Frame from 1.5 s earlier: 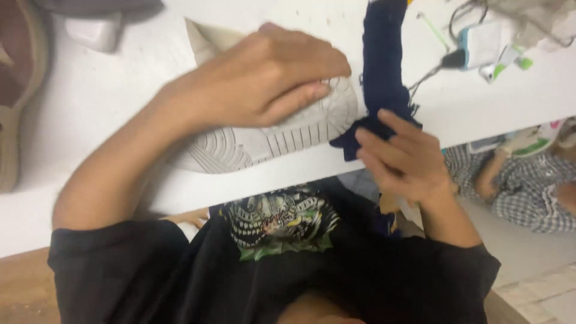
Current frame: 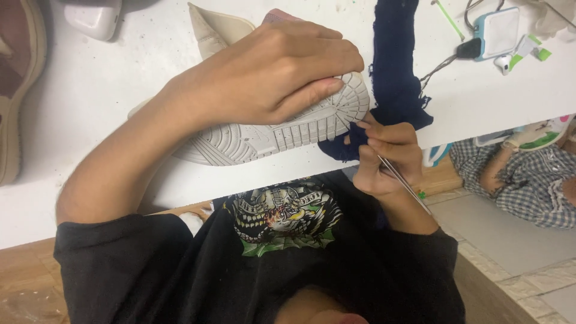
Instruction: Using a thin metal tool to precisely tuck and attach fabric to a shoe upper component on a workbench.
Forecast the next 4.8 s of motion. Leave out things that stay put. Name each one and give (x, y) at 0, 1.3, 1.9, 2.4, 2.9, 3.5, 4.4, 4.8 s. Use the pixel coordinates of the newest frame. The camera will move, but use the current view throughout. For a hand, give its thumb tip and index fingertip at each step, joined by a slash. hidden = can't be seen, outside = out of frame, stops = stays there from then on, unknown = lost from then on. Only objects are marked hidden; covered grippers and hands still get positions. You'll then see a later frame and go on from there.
metal tweezers: (402, 182) (407, 187) (411, 183) (409, 169) (434, 149) (424, 147) (427, 157) (412, 137)
left hand: (344, 81)/(351, 78) (346, 77)/(349, 79) (349, 83)/(356, 78) (349, 83)/(356, 78) (353, 81)/(361, 77) (352, 78)/(366, 71) (355, 80)/(364, 76) (347, 83)/(362, 77)
right hand: (365, 147)/(374, 141) (383, 142)/(390, 150) (383, 135)/(384, 144) (387, 125)/(389, 139) (429, 145)/(416, 147) (396, 130)/(404, 133) (405, 124)/(403, 137) (376, 113)/(373, 132)

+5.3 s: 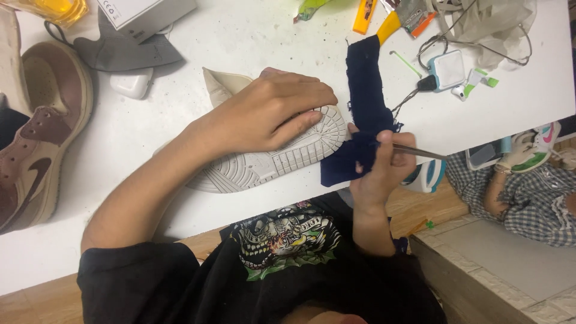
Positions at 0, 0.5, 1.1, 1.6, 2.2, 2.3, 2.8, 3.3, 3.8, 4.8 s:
pink and beige sneaker with pale sole: (254, 153) (254, 157) (252, 159) (250, 159) (249, 160) (249, 160) (249, 162) (244, 162) (245, 163) (261, 156)
navy fabric strip: (371, 120) (370, 112) (367, 113) (365, 115) (362, 114) (362, 114) (362, 111) (360, 109) (356, 105) (374, 126)
metal tweezers: (409, 150) (395, 178) (379, 172) (401, 168) (378, 176) (370, 182) (369, 193) (371, 186) (388, 191) (390, 202)
left hand: (322, 113)/(336, 108) (312, 114)/(359, 108) (326, 119)/(324, 123) (321, 110)/(327, 111) (323, 113)/(327, 112) (323, 114)/(326, 112) (320, 133)/(326, 125) (335, 142)/(325, 120) (337, 127)/(329, 129) (336, 140)/(349, 115)
right hand: (388, 132)/(381, 149) (367, 147)/(379, 140) (352, 145)/(356, 137) (376, 151)/(379, 144) (347, 155)/(352, 146) (334, 157)/(338, 152) (339, 155)/(341, 154) (348, 151)/(350, 146) (355, 154)/(376, 128) (367, 171)/(362, 167)

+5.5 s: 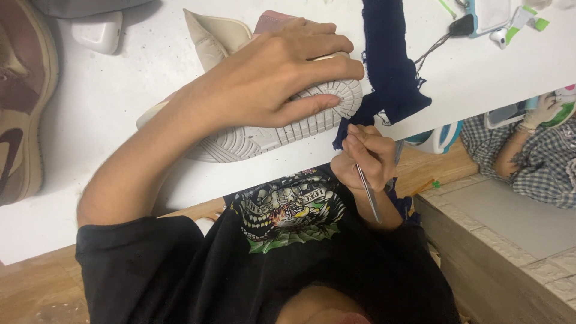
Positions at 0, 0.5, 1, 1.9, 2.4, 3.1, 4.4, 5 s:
pink and beige sneaker with pale sole: (258, 122) (258, 122) (258, 121) (257, 120) (255, 120) (264, 141) (274, 110) (281, 109)
navy fabric strip: (390, 81) (389, 82) (390, 81) (389, 80) (388, 79) (367, 99) (399, 76) (405, 77)
metal tweezers: (364, 181) (366, 180) (377, 179) (368, 178) (379, 180) (378, 162) (400, 148) (396, 167)
left hand: (343, 99)/(351, 79) (339, 97)/(353, 74) (340, 91)/(349, 74) (341, 93)/(347, 74) (339, 92)/(346, 74) (329, 121)/(339, 109) (351, 78)/(366, 57) (355, 82)/(367, 65)
right hand: (355, 136)/(351, 140) (354, 138)/(351, 140) (355, 138)/(358, 141) (348, 137)/(353, 137) (362, 136)/(364, 140) (353, 136)/(354, 135) (380, 115)/(383, 109) (368, 123)/(365, 124)

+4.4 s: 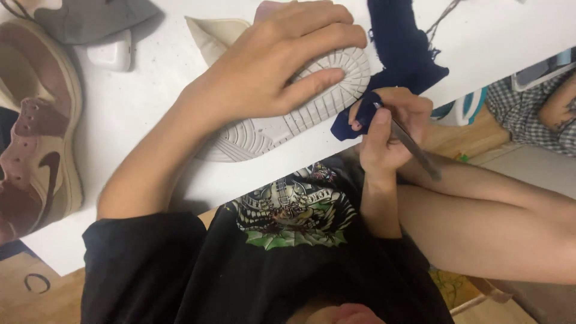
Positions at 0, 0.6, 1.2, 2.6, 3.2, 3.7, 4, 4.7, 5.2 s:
metal tweezers: (407, 142) (403, 164) (401, 169) (399, 164) (401, 163) (404, 160) (406, 160) (402, 153) (406, 157)
left hand: (343, 75)/(360, 50) (348, 79)/(361, 58) (350, 91)/(364, 62) stops
right hand: (382, 108)/(386, 102) (369, 119)/(367, 120) (373, 122)/(371, 122) (368, 120)/(367, 121) (368, 120)/(367, 119) (371, 121)/(368, 122) (372, 123)/(372, 123) (368, 126)/(368, 124) (370, 122)/(364, 124)

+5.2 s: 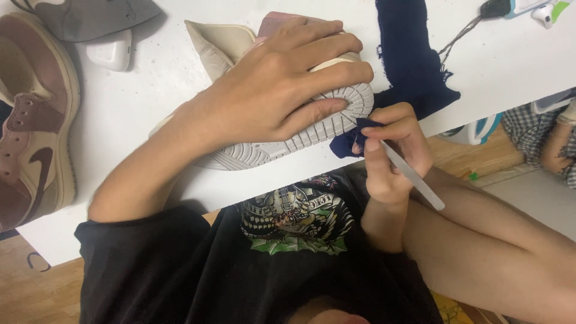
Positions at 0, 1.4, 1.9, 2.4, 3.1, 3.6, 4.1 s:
metal tweezers: (409, 174) (410, 173) (397, 180) (399, 190) (377, 196) (376, 193) (395, 186)
right hand: (373, 136)/(367, 136) (374, 134)/(356, 140) (377, 131)/(360, 135) (378, 154)/(360, 156) (358, 149)/(340, 145) (361, 150)/(342, 149) (377, 143)/(364, 145)

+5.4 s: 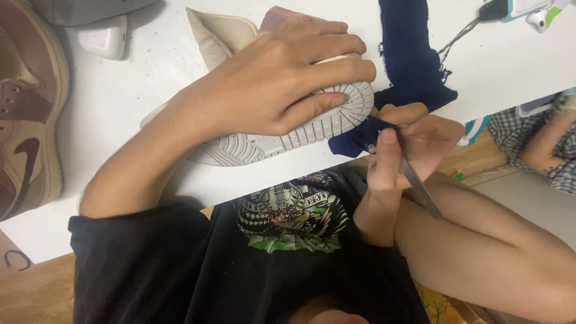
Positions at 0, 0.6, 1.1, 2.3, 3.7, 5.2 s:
metal tweezers: (415, 180) hidden hidden (421, 159) (429, 164) (440, 170)
left hand: (347, 96)/(366, 78) (348, 98)/(365, 78) (351, 95)/(369, 76) (345, 85)/(369, 76) (344, 94)/(369, 83) (347, 95)/(374, 79)
right hand: (388, 128)/(414, 132) (442, 139)/(443, 125) (435, 123)/(426, 112) (363, 120)/(374, 122) (379, 123)/(384, 126) (387, 124)/(386, 121)

